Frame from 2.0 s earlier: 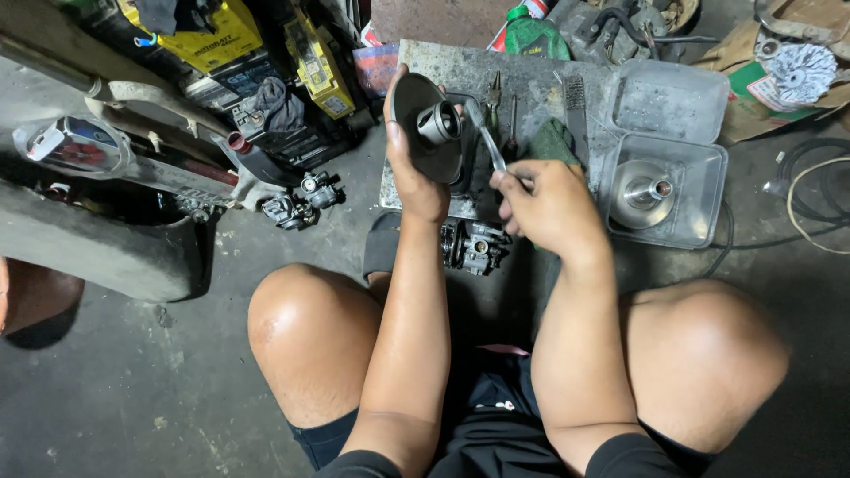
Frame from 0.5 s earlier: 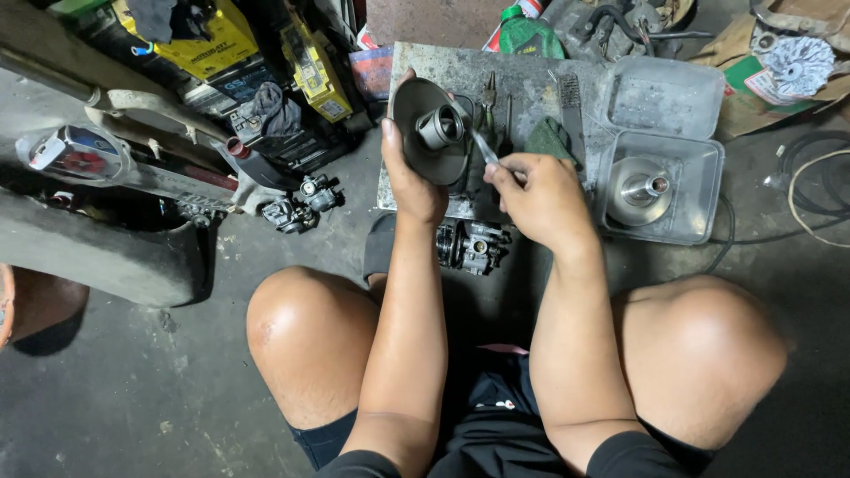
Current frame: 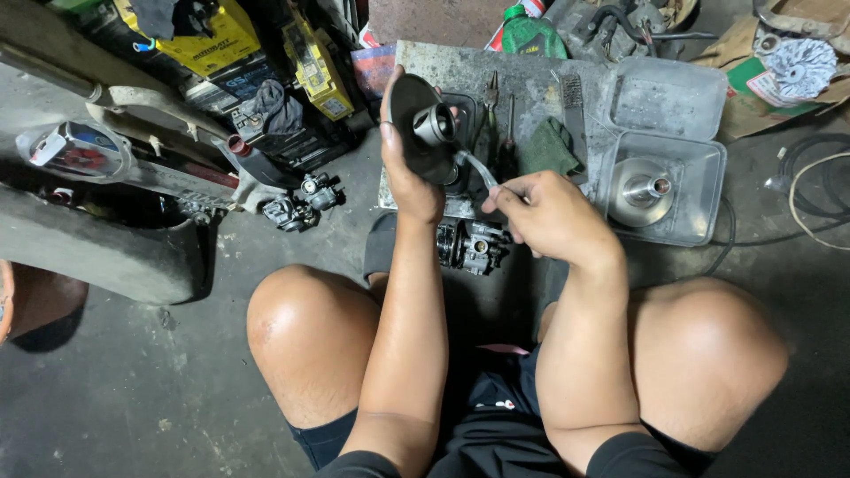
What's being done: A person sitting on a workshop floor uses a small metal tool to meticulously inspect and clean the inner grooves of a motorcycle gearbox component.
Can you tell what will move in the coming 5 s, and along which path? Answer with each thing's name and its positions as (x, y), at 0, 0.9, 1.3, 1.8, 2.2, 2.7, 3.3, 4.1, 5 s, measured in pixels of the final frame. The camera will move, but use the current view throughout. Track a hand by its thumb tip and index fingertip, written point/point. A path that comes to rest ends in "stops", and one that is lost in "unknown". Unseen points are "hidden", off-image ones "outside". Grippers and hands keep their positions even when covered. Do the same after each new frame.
toothbrush with green handle end: (486, 178) (505, 139) (496, 154) (495, 154) (492, 158) (501, 133) (476, 169) (472, 155) (478, 158)
left hand: (385, 123)/(402, 70) (353, 117)/(402, 83) (360, 122)/(408, 83) (362, 118)/(400, 78) (369, 119)/(400, 79) (368, 121)/(406, 86) (377, 123)/(408, 86) (393, 121)/(394, 84) (395, 119)/(395, 82)
right hand: (500, 196)/(491, 218) (525, 160)/(518, 154) (511, 163)/(504, 153) (508, 162)/(505, 157) (506, 166)/(504, 162) (531, 155)/(520, 150) (496, 184)/(487, 170) (497, 185)/(489, 172) (501, 192)/(498, 178)

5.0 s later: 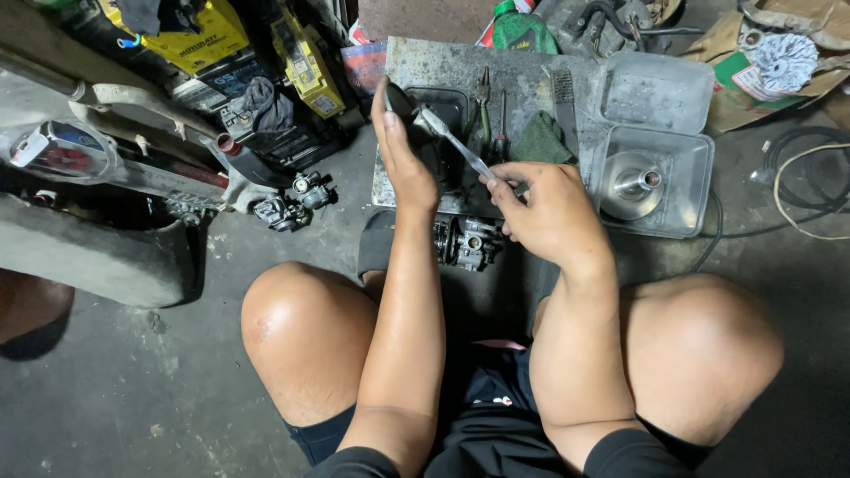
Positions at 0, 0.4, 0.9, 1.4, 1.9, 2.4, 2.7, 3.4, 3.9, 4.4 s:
round metal pulley half with hub: (409, 119) (430, 120) (425, 131) (410, 131) (416, 130) (421, 129) (414, 129) (413, 129) (419, 126) (408, 124)
toothbrush with green handle end: (471, 158) (483, 153) (470, 165) (481, 172) (474, 172) (471, 174) (489, 170) (501, 148) (500, 136) (474, 172)
left hand: (387, 118)/(387, 81) (426, 125)/(421, 75) (399, 122)/(408, 83) (359, 114)/(399, 90) (362, 110)/(410, 88) (365, 107)/(412, 85) (350, 109)/(394, 77) (348, 116)/(393, 77) (352, 114)/(394, 73) (354, 116)/(385, 73)
right hand: (496, 193)/(493, 178) (497, 189)/(492, 179) (495, 191)/(491, 175) (515, 180)/(504, 176) (506, 179)/(495, 176) (503, 189)/(495, 183) (517, 192)/(503, 186) (528, 166)/(514, 160) (529, 164)/(514, 156) (492, 196)/(478, 186)

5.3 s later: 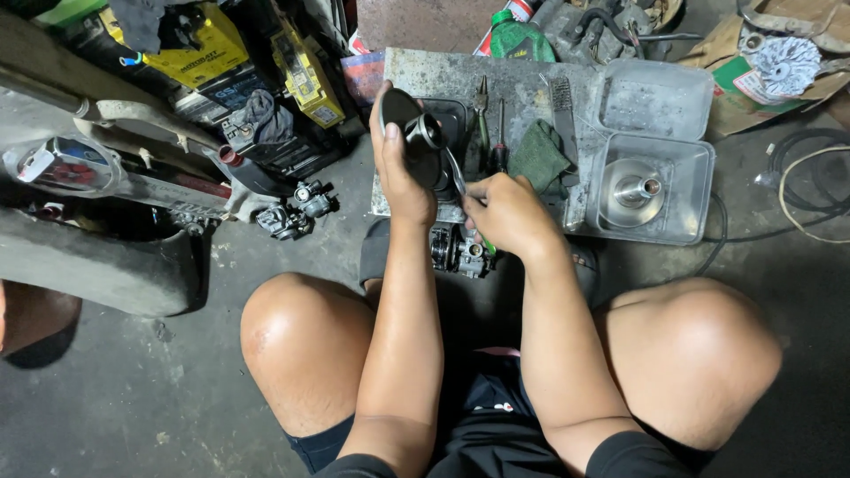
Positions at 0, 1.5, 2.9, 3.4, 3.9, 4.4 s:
round metal pulley half with hub: (412, 137) (407, 136) (414, 135) (426, 139) (436, 145) (452, 158)
toothbrush with green handle end: (461, 187) (479, 182) (485, 204) (479, 182) (489, 143) (503, 142)
left hand: (393, 131)/(390, 86) (351, 126)/(390, 92) (376, 127)/(392, 81) (392, 124)/(406, 91) (375, 114)/(429, 86) (399, 109)/(467, 104)
right hand: (471, 204)/(464, 220) (495, 194)/(488, 189) (494, 219)/(479, 223) (482, 197)/(481, 188) (513, 157)/(499, 151) (520, 152)/(518, 149)

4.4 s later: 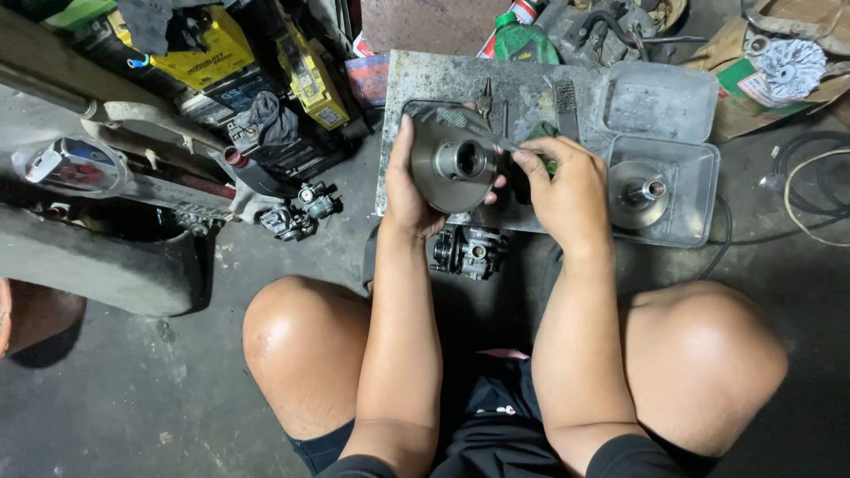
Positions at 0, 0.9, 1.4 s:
round metal pulley half with hub: (453, 159) (412, 139) (395, 134)
toothbrush with green handle end: (503, 143) (491, 178) (475, 200)
left hand: (400, 111)/(468, 106) (382, 133)/(396, 88) (361, 134)/(356, 90)
right hand: (520, 153)/(519, 150) (510, 196)/(503, 201) (496, 218)/(501, 249)

